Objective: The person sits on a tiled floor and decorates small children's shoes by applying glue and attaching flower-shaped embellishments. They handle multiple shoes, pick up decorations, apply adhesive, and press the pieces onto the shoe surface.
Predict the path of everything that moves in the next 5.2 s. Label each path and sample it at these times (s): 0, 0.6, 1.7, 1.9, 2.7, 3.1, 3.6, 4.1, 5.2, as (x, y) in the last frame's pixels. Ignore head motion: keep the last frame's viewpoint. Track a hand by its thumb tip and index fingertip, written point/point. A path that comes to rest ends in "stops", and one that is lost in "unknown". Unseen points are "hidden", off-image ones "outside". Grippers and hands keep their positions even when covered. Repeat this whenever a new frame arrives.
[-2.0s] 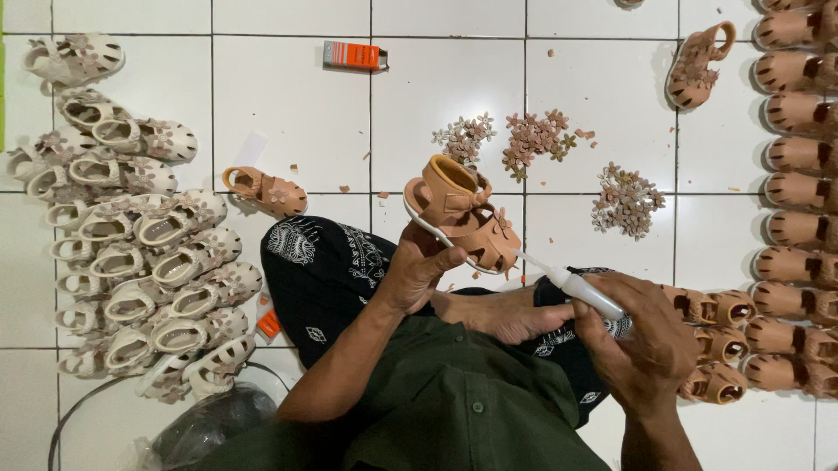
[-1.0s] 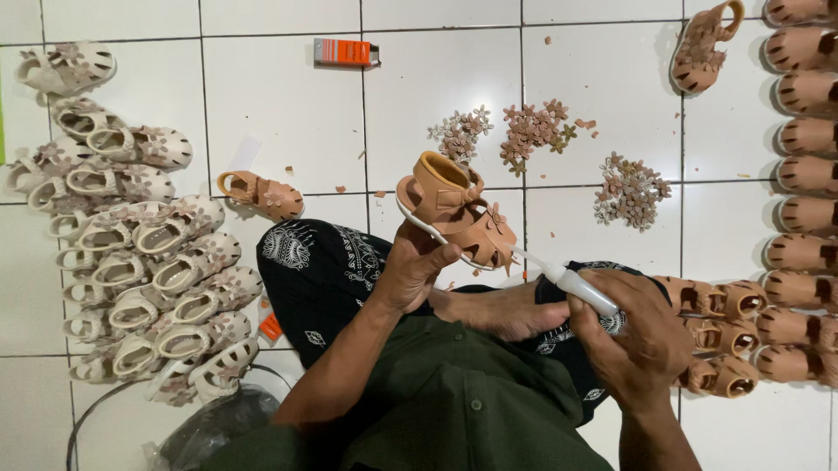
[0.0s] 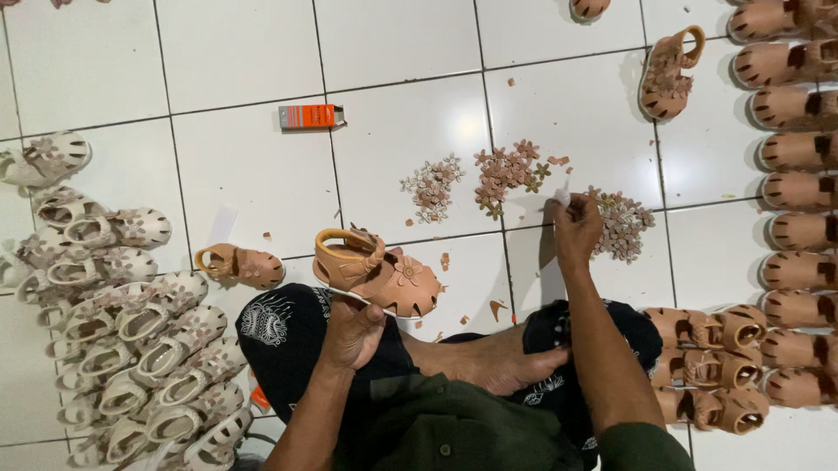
tan child's sandal: (375, 275) (382, 273) (407, 287) (407, 295) (409, 302) (413, 304) (445, 287) (464, 302) (471, 308)
small olive-brown flower embellishment: hidden (496, 215) (461, 318) (437, 328) (445, 326) (445, 322) (424, 316) hidden hidden
left hand: (378, 308)/(376, 255) (383, 307)/(379, 252) (414, 326)/(408, 271) (417, 338)/(411, 286) (425, 343)/(421, 299) (428, 348)/(423, 300) (410, 290)/(449, 294) (429, 290)/(456, 296) (445, 299)/(459, 301)
right hand: (552, 191)/(563, 188) (488, 223)/(498, 212) (471, 321)/(470, 310) (450, 332)/(451, 323) (453, 332)/(458, 330) (452, 327)/(468, 328) (482, 319)/(486, 284) (451, 340)/(453, 328) (455, 341)/(470, 351)

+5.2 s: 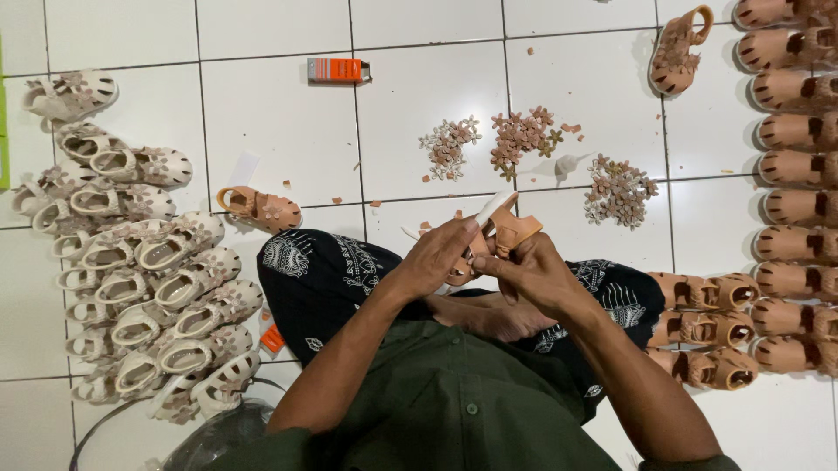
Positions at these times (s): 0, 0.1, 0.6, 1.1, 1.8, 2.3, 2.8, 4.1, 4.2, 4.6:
tan child's sandal: (492, 237) (493, 238) (481, 209) (484, 216) (446, 199) (437, 199) (465, 202) (461, 193) stops
white glue bottle: (566, 166) (566, 166) (566, 166) (566, 166) (566, 166) (570, 162) (499, 226) (551, 260) stops
small olive-brown flower embellishment: hidden hidden (455, 223) (440, 221) (419, 219) (411, 211) (442, 216) (432, 208) stops
left hand: (469, 226)/(477, 240) (470, 232)/(481, 231) (446, 200)/(487, 211) (450, 204)/(484, 236) (410, 197)/(459, 195) (402, 192)/(450, 192) (433, 196)/(470, 198) (421, 201)/(451, 189) stops
right hand: (478, 261)/(491, 273) (480, 264)/(493, 280) (503, 242)/(506, 218) (484, 253)/(491, 242) (533, 220)/(537, 217) (557, 144)/(576, 134) (496, 232)/(489, 223) (543, 262)/(570, 260) (542, 264)/(563, 252) (538, 258)/(565, 254)

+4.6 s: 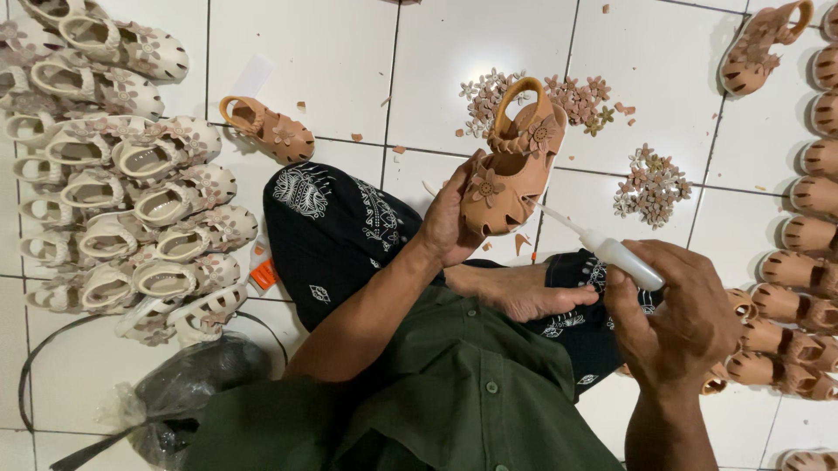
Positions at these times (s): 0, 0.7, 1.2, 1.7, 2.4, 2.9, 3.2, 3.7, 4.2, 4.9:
tan child's sandal: (513, 161) (515, 161) (513, 164) (514, 166) (479, 168) (465, 172) (472, 176) stops
white glue bottle: (623, 260) (626, 261) (628, 265) (622, 262) (613, 182) (595, 151) stops
left hand: (468, 162)/(501, 153) (469, 162)/(504, 155) (465, 165)/(497, 156) (468, 166)/(499, 160) (454, 164)/(488, 161) (445, 165)/(474, 166) (451, 167)/(485, 172) stops
right hand: (615, 257)/(668, 264) (616, 257)/(659, 254) (619, 265)/(682, 279) (615, 262)/(707, 292) (607, 186)/(614, 181) (600, 141)/(614, 136) (654, 174)/(665, 169) (661, 167)/(664, 168) (610, 175)/(606, 169) (662, 150)/(666, 154)

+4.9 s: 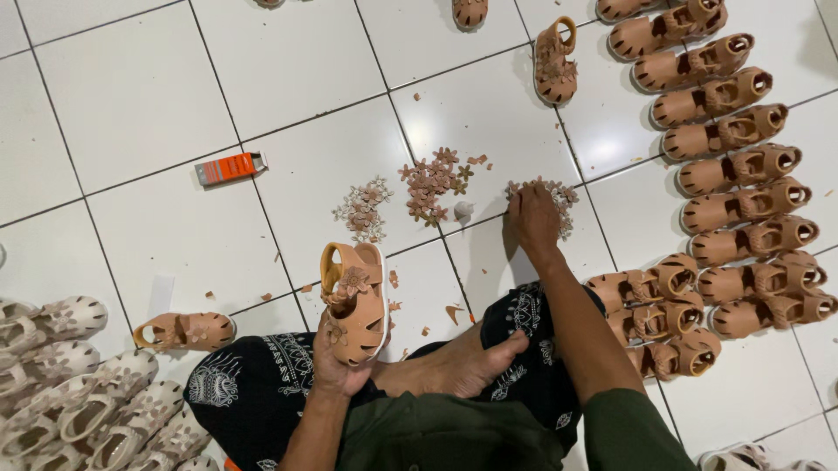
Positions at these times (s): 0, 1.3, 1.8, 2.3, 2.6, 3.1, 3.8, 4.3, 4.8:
tan child's sandal: (355, 302) (381, 303) (387, 306) (388, 306) (391, 307) (398, 310) (398, 318) (409, 318) (415, 355)
small beige flower embellishment: hidden (465, 307) (428, 345) (411, 346) (403, 350) (395, 347) (407, 340) (415, 337) (427, 381)
left hand: (331, 307)/(363, 291) (352, 309)/(384, 295) (353, 315)/(387, 297) (356, 315)/(388, 294) (355, 317)/(387, 297) (360, 320)/(392, 298) (359, 325)/(394, 305) (373, 321)/(406, 310) (398, 322)/(429, 332)
right hand: (513, 188)/(519, 189) (468, 321)/(469, 314) (428, 357)/(426, 346) (427, 352)/(423, 348) (416, 354)/(417, 352) (406, 352)/(413, 352) (410, 348)/(424, 357) (421, 351)/(432, 360) (437, 384)/(424, 342)

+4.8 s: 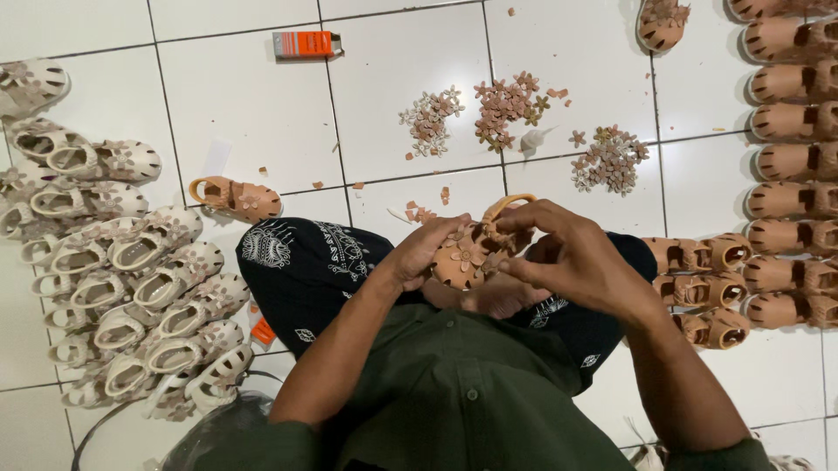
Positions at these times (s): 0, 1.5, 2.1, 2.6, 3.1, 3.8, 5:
tan child's sandal: (479, 245) (488, 265) (492, 234) (491, 225) (490, 220) (509, 222) (506, 225)
small beige flower embellishment: (496, 262) (497, 275) (493, 249) (489, 242) (484, 234) (502, 246) (499, 251)
left hand: (464, 215)/(489, 236) (465, 246)/(492, 247) (450, 228)/(480, 214) (458, 227)/(477, 204) (436, 220)/(469, 202) (505, 261)/(489, 216) (499, 262)/(492, 244)
right hand: (507, 265)/(501, 226) (497, 287)/(501, 288) (533, 242)/(542, 204) (495, 245)/(497, 228) (532, 247)/(537, 230) (563, 207)/(523, 188) (548, 202)/(520, 181)

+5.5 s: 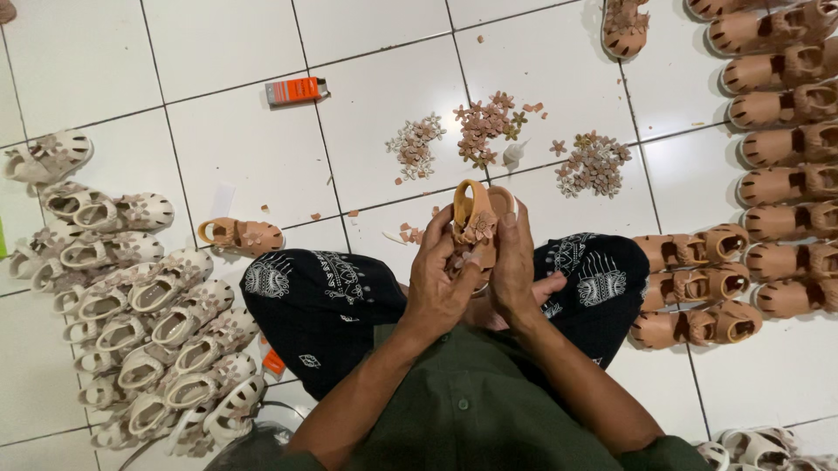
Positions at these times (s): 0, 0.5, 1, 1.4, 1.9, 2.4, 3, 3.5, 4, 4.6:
tan child's sandal: (481, 233) (498, 217) (462, 231) (443, 242) (405, 198) (412, 191) (409, 208) (409, 209) (411, 210) (415, 214)
white glue bottle: (512, 154) (512, 154) (517, 154) (520, 153) (525, 153) (552, 226) (526, 238) stops
small beige flower embellishment: (468, 255) (459, 251) (450, 247) (434, 254) (394, 210) (402, 203) (402, 224) (403, 226) (406, 227) (410, 230)
left hand: (475, 260)/(477, 233) (492, 284)/(485, 239) (458, 279)/(431, 216) (432, 281)/(422, 230) (401, 236)/(390, 205) (411, 233)/(399, 197) (405, 258)/(394, 209) (405, 260)/(393, 210) (406, 262)/(394, 214) (410, 264)/(399, 215)
right hand: (515, 218)/(493, 196) (541, 206)/(520, 190) (514, 223)/(496, 205) (461, 254)/(473, 207) (501, 144)/(516, 135) (547, 233)/(548, 214) (513, 249)/(522, 227) stops

